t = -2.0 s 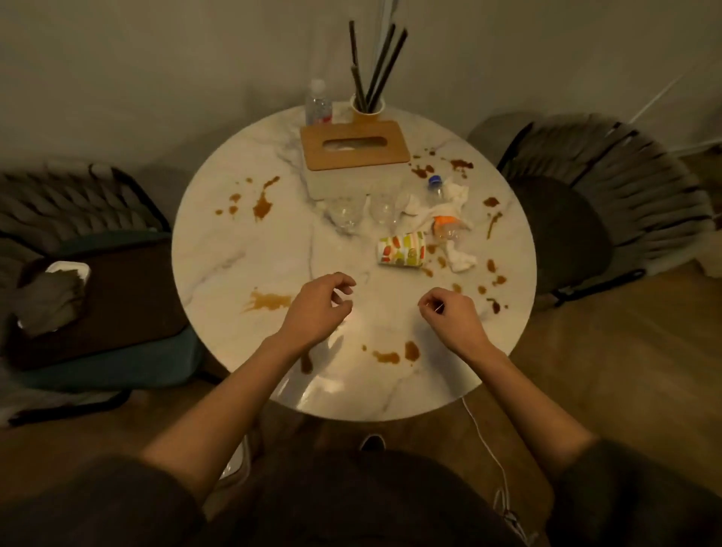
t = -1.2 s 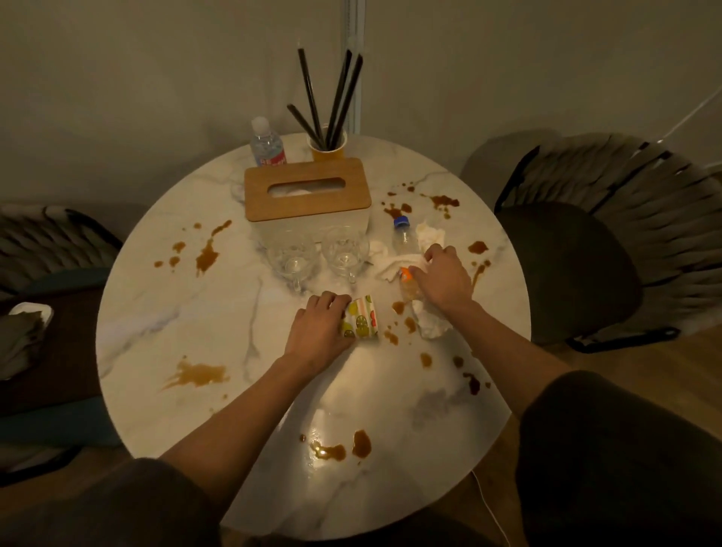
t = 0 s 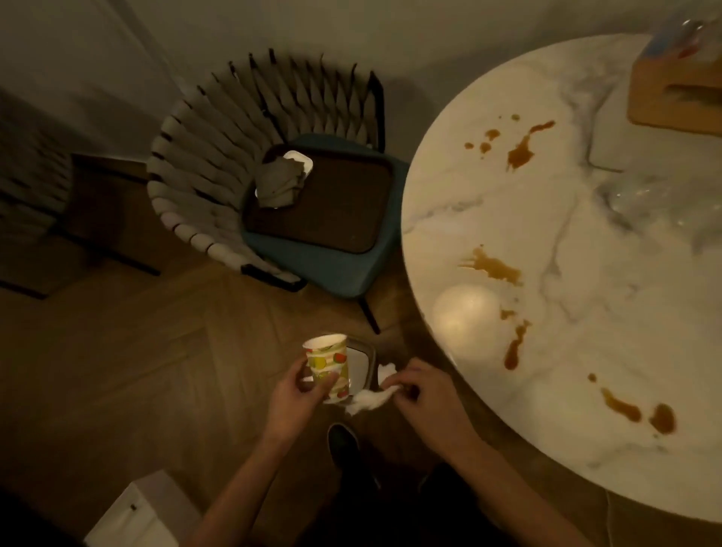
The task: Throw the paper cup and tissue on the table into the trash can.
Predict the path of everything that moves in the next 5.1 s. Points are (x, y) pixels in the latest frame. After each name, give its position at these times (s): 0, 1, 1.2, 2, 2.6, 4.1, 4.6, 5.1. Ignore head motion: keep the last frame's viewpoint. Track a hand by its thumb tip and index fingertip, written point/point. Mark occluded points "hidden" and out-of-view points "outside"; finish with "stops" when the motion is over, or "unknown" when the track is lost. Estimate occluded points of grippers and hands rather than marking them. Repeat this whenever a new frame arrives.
colorful patterned paper cup: (328, 367) (347, 368) hidden hidden hidden hidden hidden hidden
long white tissue: (370, 398) (359, 367) (352, 363) hidden hidden hidden hidden hidden
crumpled white tissue: outside outside outside outside outside outside (442, 296) (334, 380)
crumpled white tissue: outside outside outside outside outside outside (483, 346) (368, 367)
white trash can swing lid: (355, 370) (321, 368) stops
left hand: (337, 374)/(319, 356) (344, 369)/(350, 374) (343, 369)/(349, 371) (326, 361)/(331, 359) (541, 287)/(557, 293) outside (449, 305)/(457, 285) (333, 379)/(334, 371)
right hand: (395, 394)/(381, 388) (373, 366)/(368, 367) (357, 363)/(354, 360) (343, 359)/(340, 361) (581, 328)/(569, 330) outside (477, 340)/(474, 336) (361, 375)/(362, 368)

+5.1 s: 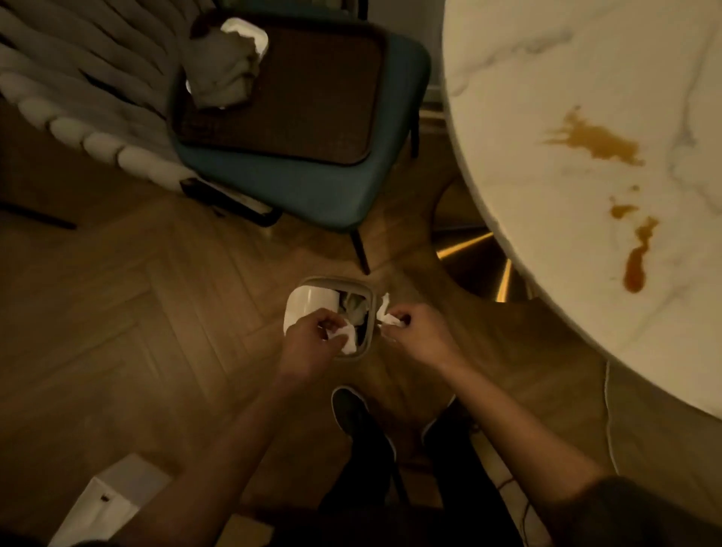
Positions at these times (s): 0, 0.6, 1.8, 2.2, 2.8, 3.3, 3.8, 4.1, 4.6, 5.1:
crumpled white tissue: (387, 314) (355, 316) hidden hidden hidden hidden hidden hidden hidden hidden
crumpled white tissue: outside outside outside outside outside outside outside outside outside (555, 429)
orange-label bottle with blue cap: outside outside outside outside outside outside outside outside outside (429, 463)
left hand: (345, 336)/(345, 324) (346, 336)/(344, 334) (519, 204)/(548, 210) outside outside outside outside outside unknown
right hand: (383, 326)/(381, 316) (357, 324)/(358, 315) (555, 236)/(542, 242) outside outside outside outside outside outside (527, 417)/(516, 385)

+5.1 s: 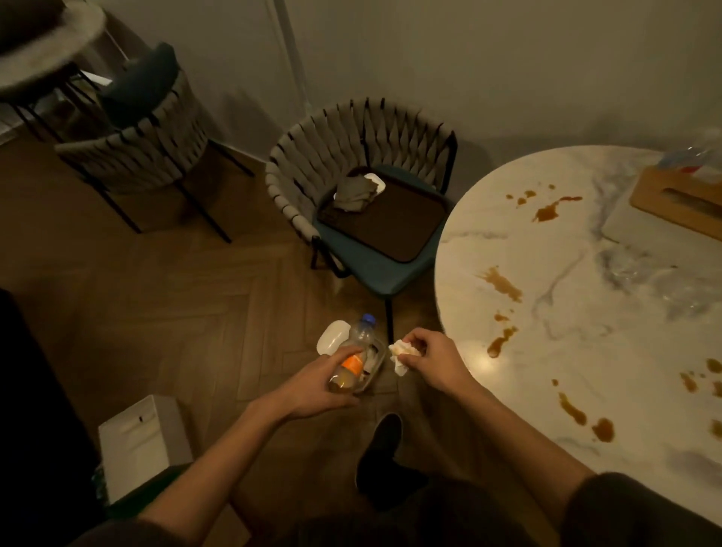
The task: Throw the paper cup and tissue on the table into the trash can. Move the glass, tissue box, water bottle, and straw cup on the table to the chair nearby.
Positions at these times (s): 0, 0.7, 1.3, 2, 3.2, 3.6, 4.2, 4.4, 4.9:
crumpled white tissue: (402, 355) (376, 351) (368, 350) (357, 338) hidden hidden hidden hidden hidden
white trash can swing lid: (334, 337) (334, 337) (336, 358) (337, 336) (354, 353) stops
left hand: (360, 400)/(366, 344) (360, 365)/(355, 347) (365, 374)/(367, 361) (339, 349)/(346, 348) (338, 262)/(346, 265) (393, 245)/(398, 251) (556, 281)/(589, 276) (628, 255)/(659, 231) (719, 175)/(695, 161)
right hand: (399, 358)/(402, 348) (381, 359)/(377, 354) (373, 361)/(374, 357) (348, 378)/(346, 375) (358, 281)/(353, 281) (407, 265)/(398, 274) (630, 311)/(628, 298) (699, 289)/(710, 273) outside

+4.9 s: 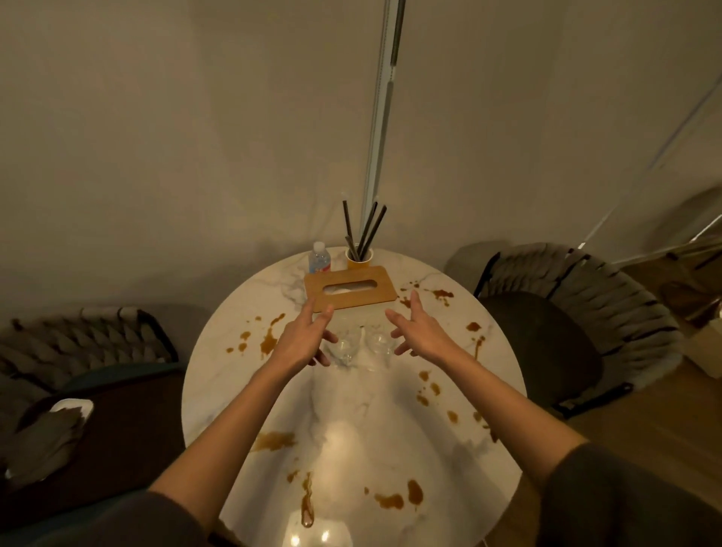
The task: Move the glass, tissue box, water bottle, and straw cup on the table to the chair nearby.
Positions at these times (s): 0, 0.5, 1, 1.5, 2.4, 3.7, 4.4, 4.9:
clear glass cup: (345, 345) (344, 338) (334, 347) (237, 377) (121, 388) (112, 393) stops
clear glass cup: (381, 342) (379, 333) (376, 338) (290, 357) (162, 384) (153, 381) stops
tissue box with wooden lid: (351, 293) (351, 293) (351, 293) (351, 293) (351, 293) (351, 293) (349, 299) (247, 304)
left hand: (329, 304)/(315, 291) (361, 346)/(328, 319) (350, 359)/(323, 327) (248, 385)/(216, 356) (121, 393)/(100, 373) (253, 312)/(257, 306) (316, 303)/(311, 296) (193, 322)/(191, 306)
right hand: (385, 308)/(416, 286) (380, 342)/(395, 322) (372, 348)/(383, 325) (274, 368)/(291, 343) (148, 392)/(156, 362) (310, 331)/(310, 341) (386, 295)/(387, 296) (284, 301)/(292, 294)

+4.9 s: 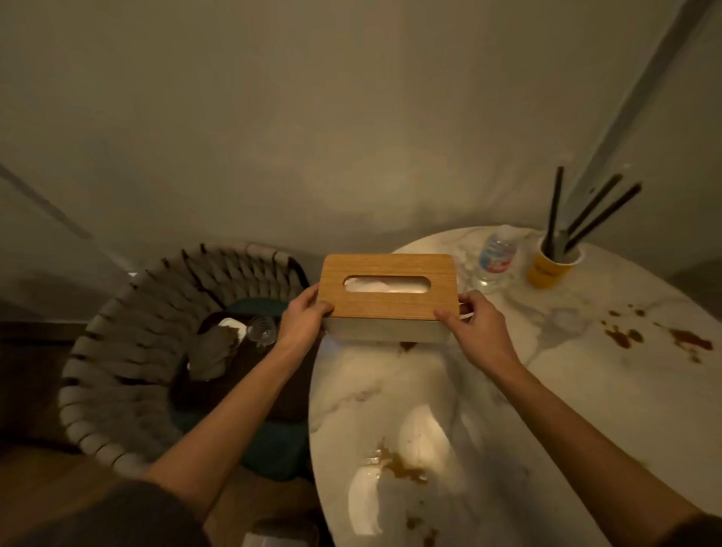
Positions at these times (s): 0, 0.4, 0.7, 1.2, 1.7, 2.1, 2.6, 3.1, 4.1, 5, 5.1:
tissue box with wooden lid: (388, 292) (226, 325) (234, 359) (260, 369) (254, 359) stops
water bottle with white cap: (495, 258) (495, 258) (495, 258) (495, 258) (495, 258) (495, 258) (495, 258) (475, 278) (199, 387) (214, 396) (214, 396)
left hand: (327, 304)/(327, 283) (180, 330)/(169, 326) (194, 360)/(184, 362) (212, 369)/(214, 366) (226, 349)/(221, 337) (294, 291)/(305, 292) (487, 265)/(467, 231) (495, 283)/(480, 259) (205, 385)/(186, 373) (234, 334)/(230, 324) (264, 321)/(262, 311)
right hand: (438, 307)/(449, 297) (263, 336)/(270, 322) (259, 364)/(272, 360) (276, 379)/(292, 378) (264, 360)/(282, 351) (322, 312)/(320, 325) (539, 312)/(533, 316) (513, 298)/(512, 293) (246, 369)/(243, 363) (271, 339)/(273, 321) (287, 322)/(288, 311)

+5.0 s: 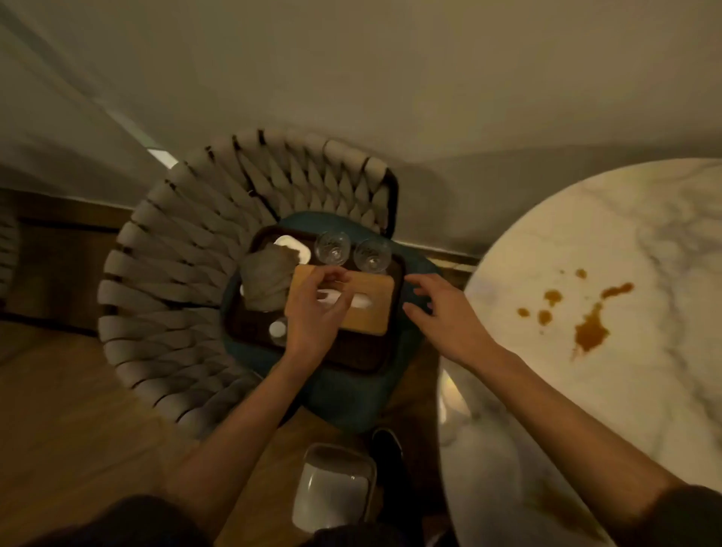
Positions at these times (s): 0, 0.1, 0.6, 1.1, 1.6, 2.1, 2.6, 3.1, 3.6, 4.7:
yellow cup with black straws: outside outside outside outside outside (484, 253) (355, 338) (352, 345) (349, 352) (336, 347)
left hand: (353, 288)/(346, 272) (407, 284)/(407, 268) outside outside outside (509, 298)/(497, 281) (356, 359)/(356, 353) (346, 378)/(348, 368) (335, 381)/(341, 366) (242, 283)/(243, 286)
right hand: (404, 303)/(403, 274) (445, 291)/(441, 270) outside outside outside (584, 332)/(597, 282) (440, 325)/(457, 277) (430, 332)/(447, 290) (418, 333)/(431, 286) (318, 253)/(314, 253)

